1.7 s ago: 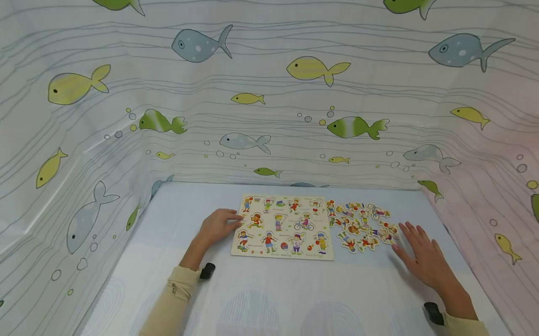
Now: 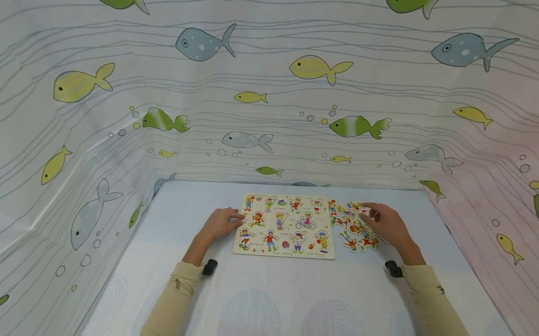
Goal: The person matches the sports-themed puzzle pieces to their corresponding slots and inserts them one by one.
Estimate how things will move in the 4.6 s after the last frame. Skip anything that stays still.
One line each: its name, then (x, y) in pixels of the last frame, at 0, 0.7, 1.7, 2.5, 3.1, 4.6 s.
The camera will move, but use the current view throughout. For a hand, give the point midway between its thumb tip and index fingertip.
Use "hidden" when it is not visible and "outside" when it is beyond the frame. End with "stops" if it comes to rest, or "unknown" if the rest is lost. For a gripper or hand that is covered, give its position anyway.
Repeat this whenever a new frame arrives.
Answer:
puzzle piece of a child with a basketball: (333, 208) (333, 208) (332, 207) (332, 206) (328, 205) (298, 204)
right hand: (358, 212) (340, 208) (327, 209) (328, 208) (324, 204) (293, 205)

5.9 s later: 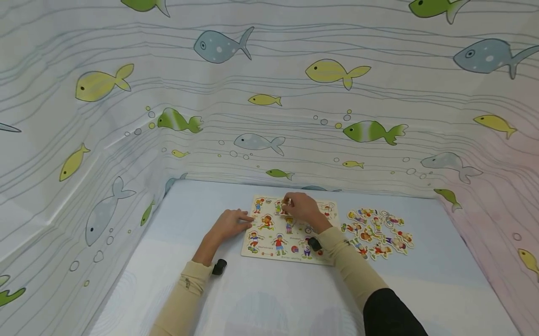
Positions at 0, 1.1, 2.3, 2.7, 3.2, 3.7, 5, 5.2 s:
puzzle piece of a child with a basketball: (285, 204) (269, 204) (258, 205) stops
right hand: (278, 206) (262, 205) (252, 206) (252, 206) (252, 206) (255, 203) (264, 204) (264, 205)

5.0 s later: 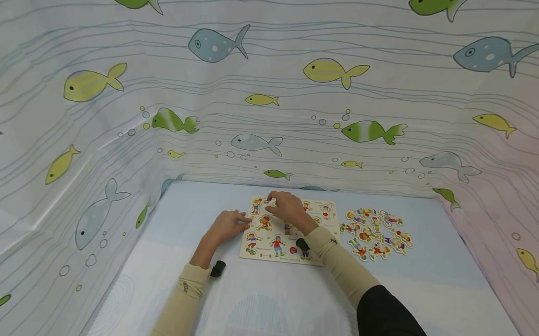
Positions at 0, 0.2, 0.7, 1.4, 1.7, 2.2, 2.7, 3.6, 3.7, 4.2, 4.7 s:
right hand: (262, 206) (262, 206) (265, 209) (274, 211) (280, 212) (291, 214) (301, 213) (320, 215) (322, 216) (336, 217) (349, 219)

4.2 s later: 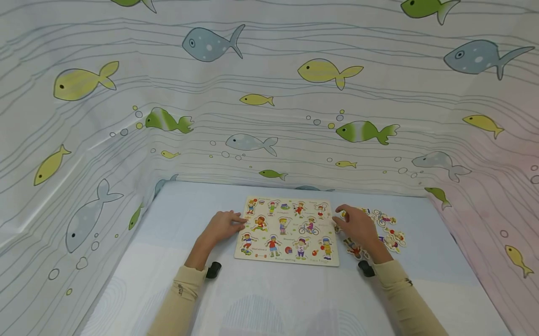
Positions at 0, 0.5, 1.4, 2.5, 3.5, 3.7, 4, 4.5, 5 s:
puzzle piece of a child in green with a racket: hidden hidden (368, 223) (369, 223) (367, 223) (365, 222) (361, 220) (350, 218) (334, 216)
right hand: (331, 217) (343, 218) (363, 223) (368, 225) (366, 221) (364, 221) (359, 220) (346, 218) (331, 217)

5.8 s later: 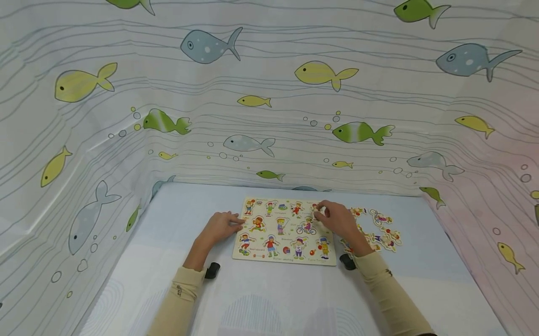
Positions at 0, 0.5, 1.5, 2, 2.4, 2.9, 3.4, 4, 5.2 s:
puzzle piece of a child in green with a racket: (314, 212) (304, 210) (286, 208) (279, 207) (274, 208) (272, 207) stops
right hand: (311, 212) (300, 210) (281, 209) (274, 208) (270, 209) stops

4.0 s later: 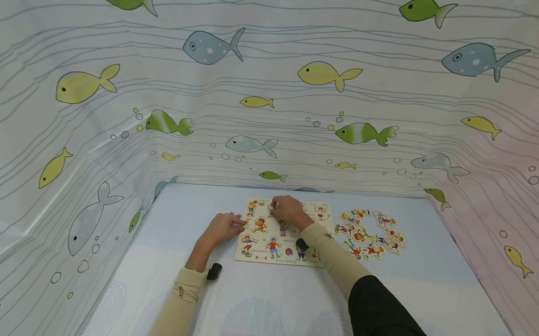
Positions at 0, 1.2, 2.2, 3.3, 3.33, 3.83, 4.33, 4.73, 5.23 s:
right hand: (266, 211) (269, 209) (276, 210) (285, 215) (285, 215) (289, 219) (293, 223) (296, 226) (302, 228)

